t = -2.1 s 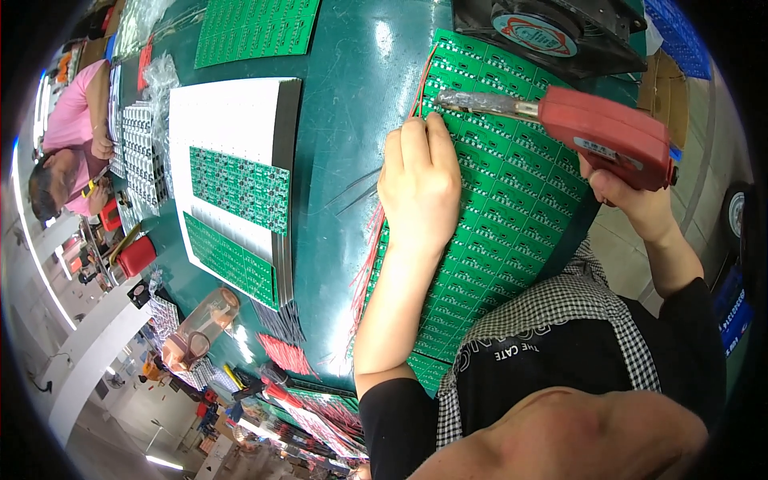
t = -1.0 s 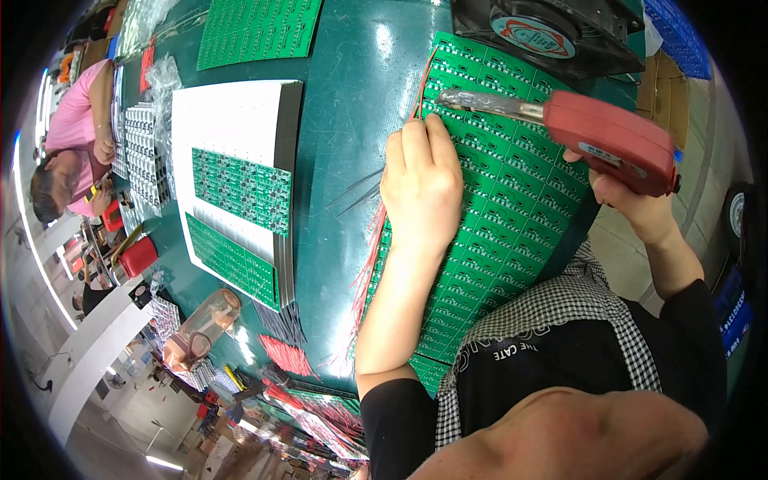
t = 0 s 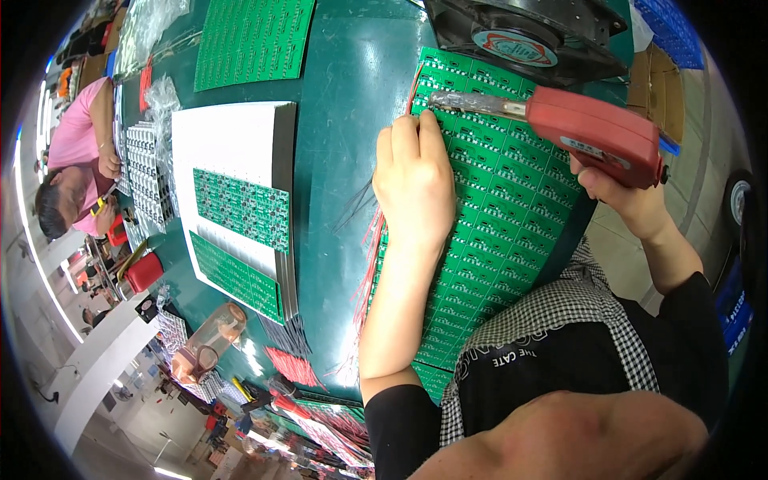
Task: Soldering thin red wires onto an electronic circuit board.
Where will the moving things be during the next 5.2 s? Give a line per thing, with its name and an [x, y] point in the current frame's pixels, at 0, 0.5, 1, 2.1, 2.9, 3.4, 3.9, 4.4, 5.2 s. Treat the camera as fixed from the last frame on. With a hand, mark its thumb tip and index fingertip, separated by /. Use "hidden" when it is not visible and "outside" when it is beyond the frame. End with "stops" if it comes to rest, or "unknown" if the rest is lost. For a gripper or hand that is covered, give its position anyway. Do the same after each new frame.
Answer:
red soldering gun: [578, 127] [583, 127] [575, 134] [579, 124] [583, 125] [579, 122] [574, 122] [581, 125] [651, 183]
small bunch of black wires: [364, 196] [364, 198] [364, 196] [365, 192] [365, 193] [367, 191] [368, 190] [368, 191] [361, 147]
left hand: [425, 136]/[426, 118] [426, 137]/[425, 119] [426, 138]/[426, 119] [431, 124]/[428, 98] [430, 116]/[429, 99] [431, 95]/[429, 84] [432, 93]/[430, 85] [432, 93]/[430, 85] [357, 161]/[346, 146]
right hand: [581, 176]/[574, 130] [588, 178]/[575, 131] [576, 184]/[577, 136] [579, 174]/[573, 132] [582, 178]/[579, 125] [575, 171]/[573, 131] [568, 171]/[570, 136] [575, 175]/[575, 138] [635, 211]/[635, 173]

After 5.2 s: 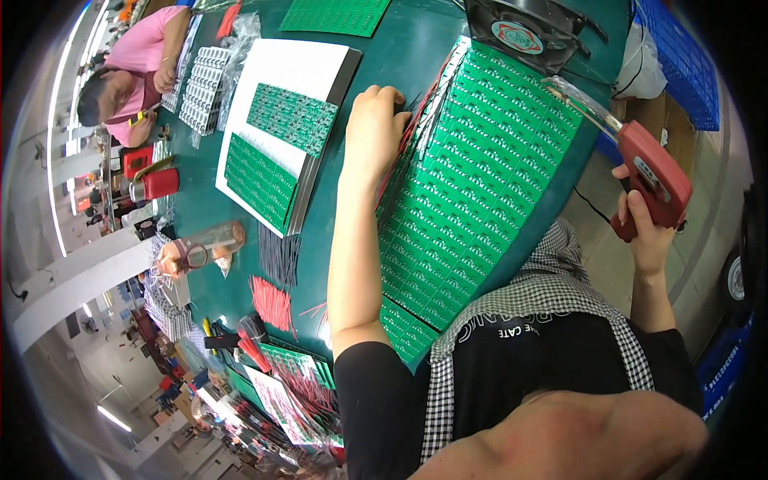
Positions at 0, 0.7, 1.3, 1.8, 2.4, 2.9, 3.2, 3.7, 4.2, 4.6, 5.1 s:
red soldering gun: [646, 166] [656, 179] [655, 177] [663, 189] [667, 196] [670, 201] [661, 191] [651, 208] [637, 217] [625, 243] [617, 260]
small bunch of black wires: [408, 104] [426, 82] [404, 81] [435, 75] [394, 116] [356, 114] [272, 250] [281, 245] hidden hidden hidden
left hand: [402, 115]/[396, 101] [428, 94]/[416, 85] [415, 96]/[406, 91] [442, 89]/[431, 84] [388, 115]/[385, 109] [362, 125]/[362, 114] [274, 243]/[284, 235] [292, 249]/[289, 249] [294, 299]/[283, 295] [287, 298]/[285, 296] [277, 303]/[274, 297]
right hand: [632, 190]/[633, 158] [642, 202]/[644, 170] [642, 202]/[645, 168] [649, 212]/[653, 179] [653, 218]/[659, 182] [654, 223]/[660, 191] [644, 219]/[650, 185] [633, 235]/[637, 200] [618, 248]/[622, 213] [603, 266]/[608, 230] [592, 279]/[600, 241]

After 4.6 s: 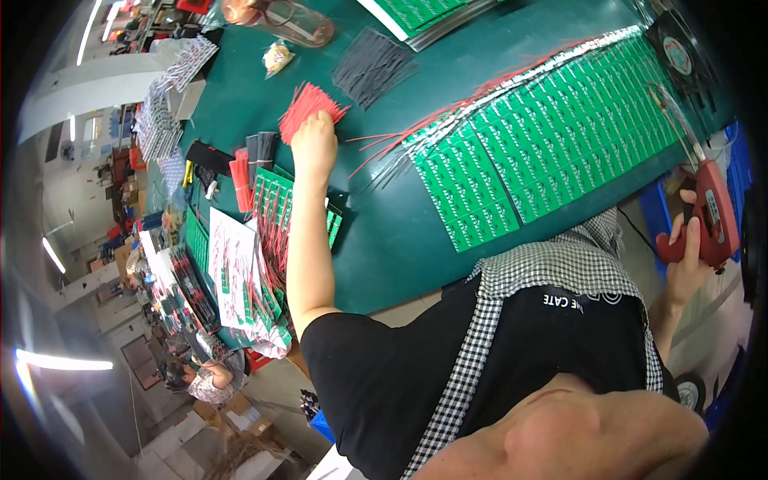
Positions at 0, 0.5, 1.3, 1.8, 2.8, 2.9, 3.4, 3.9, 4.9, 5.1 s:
red soldering gun: [713, 202] [709, 207] [661, 133] [642, 122] [643, 119] [641, 118] [648, 119] stops
green circuit board panel: [574, 128] [574, 128] [577, 138] [626, 108] [632, 95] [626, 102] stops
green circuit board panel: [462, 186] [462, 186] [472, 186] [499, 165] [500, 151] [496, 152] [504, 159] stops
left hand: [324, 130]/[323, 127] [315, 125]/[313, 119] [447, 139]/[440, 132] [428, 120]/[426, 120] [533, 235]/[549, 186] [534, 231]/[550, 189] [535, 228]/[557, 196] [532, 223]/[549, 191] [330, 128]/[331, 125] [326, 129]/[324, 117]
right hand: [694, 215]/[702, 189] [689, 217]/[699, 191] [673, 154]/[646, 121] [652, 138]/[624, 112] [652, 134]/[625, 108] [651, 133]/[622, 108] [655, 135]/[627, 110] [657, 133]/[632, 111] stops

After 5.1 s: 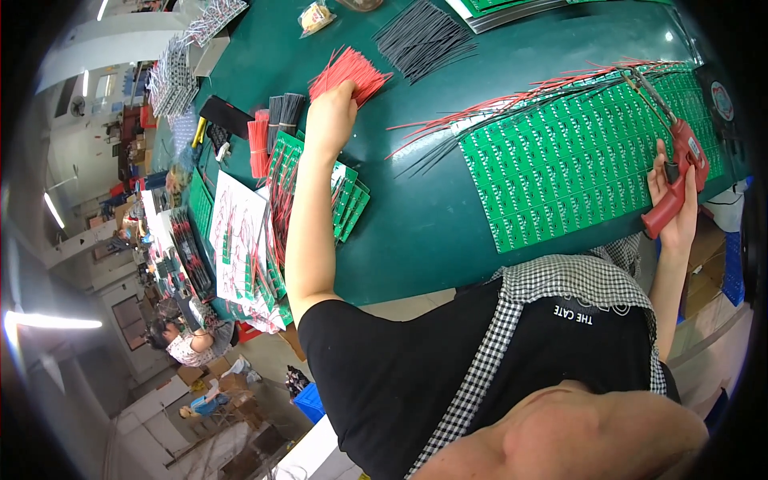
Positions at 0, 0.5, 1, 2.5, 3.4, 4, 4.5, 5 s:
red soldering gun: [685, 151] [685, 149] [685, 147] [658, 201] [639, 190] [618, 241] [639, 214] [609, 166]
small bunch of red wires: [352, 86] [340, 93] [330, 100] [566, 238] [579, 242] [566, 257] [545, 239] [435, 178]
left hand: [351, 101]/[351, 89] [346, 91]/[343, 85] [333, 92]/[337, 88] [582, 238]/[585, 240] [588, 235]/[591, 236] [589, 248]/[594, 252] [567, 225]/[575, 227] [453, 179]/[462, 160]
right hand: [688, 170]/[672, 141] [689, 169]/[670, 141] [687, 166]/[670, 139] [624, 251]/[657, 178] [623, 225]/[660, 162] [624, 246]/[632, 208] [630, 239]/[649, 187] [604, 217]/[603, 151]

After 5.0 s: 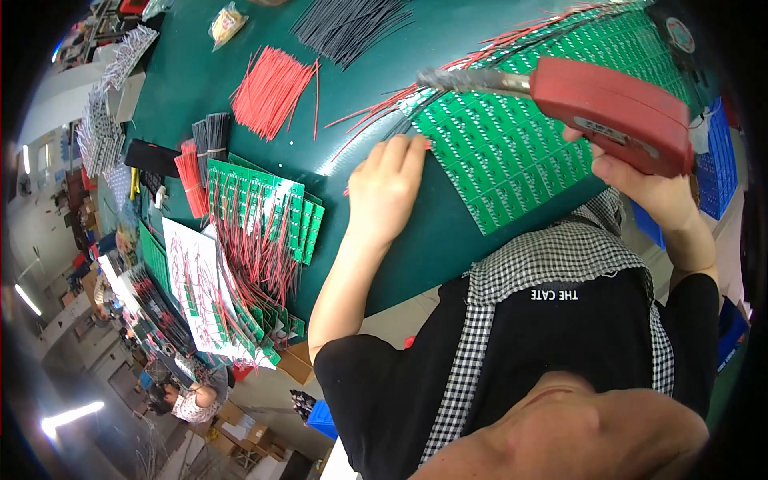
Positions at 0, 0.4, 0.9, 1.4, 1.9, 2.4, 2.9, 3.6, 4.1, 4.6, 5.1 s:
red soldering gun: [596, 113] [572, 119] [561, 143] [555, 146] [557, 150] [564, 144] [570, 140] [570, 141] [565, 140] [581, 128] [580, 131]
small bunch of red wires: [390, 166] [409, 135] [415, 141] [414, 141] [389, 159] [388, 157] [391, 156] [399, 150] [398, 152] [396, 150] [405, 138]
left hand: [410, 162]/[416, 139] [405, 145]/[405, 126] [406, 146]/[408, 129] [405, 146]/[408, 129] [408, 143]/[408, 128] [407, 142]/[407, 127] [413, 141]/[413, 126] [420, 134]/[421, 116] [418, 137]/[420, 115] [418, 135]/[418, 114] [433, 126]/[435, 106]
right hand: [601, 170]/[586, 96] [571, 162]/[551, 121] [550, 181]/[544, 163] [547, 186]/[534, 128] [550, 190]/[536, 132] [552, 187]/[538, 140] [562, 180]/[548, 148] [560, 176]/[554, 158] [556, 177]/[550, 151] [574, 172]/[558, 131] [574, 171]/[562, 134]

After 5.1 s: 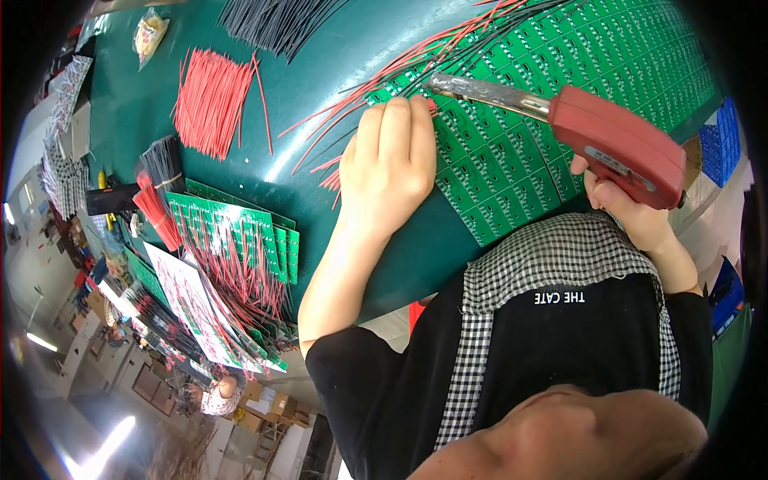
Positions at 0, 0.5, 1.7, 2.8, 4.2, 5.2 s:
red soldering gun: [605, 139] [595, 136] [619, 135] [604, 139] [663, 139] [616, 133]
small bunch of red wires: [378, 148] [380, 145] [389, 127] [386, 130] [399, 102] [402, 114]
left hand: [413, 125]/[414, 102] [410, 128]/[413, 99] [425, 112]/[432, 83] [418, 115]/[422, 85] [444, 92]/[452, 63] [439, 97]/[445, 71]
right hand: [593, 191]/[581, 137] [588, 187]/[579, 146] [609, 184]/[596, 131] [590, 191]/[588, 148] [654, 182]/[641, 122] [610, 179]/[598, 130]

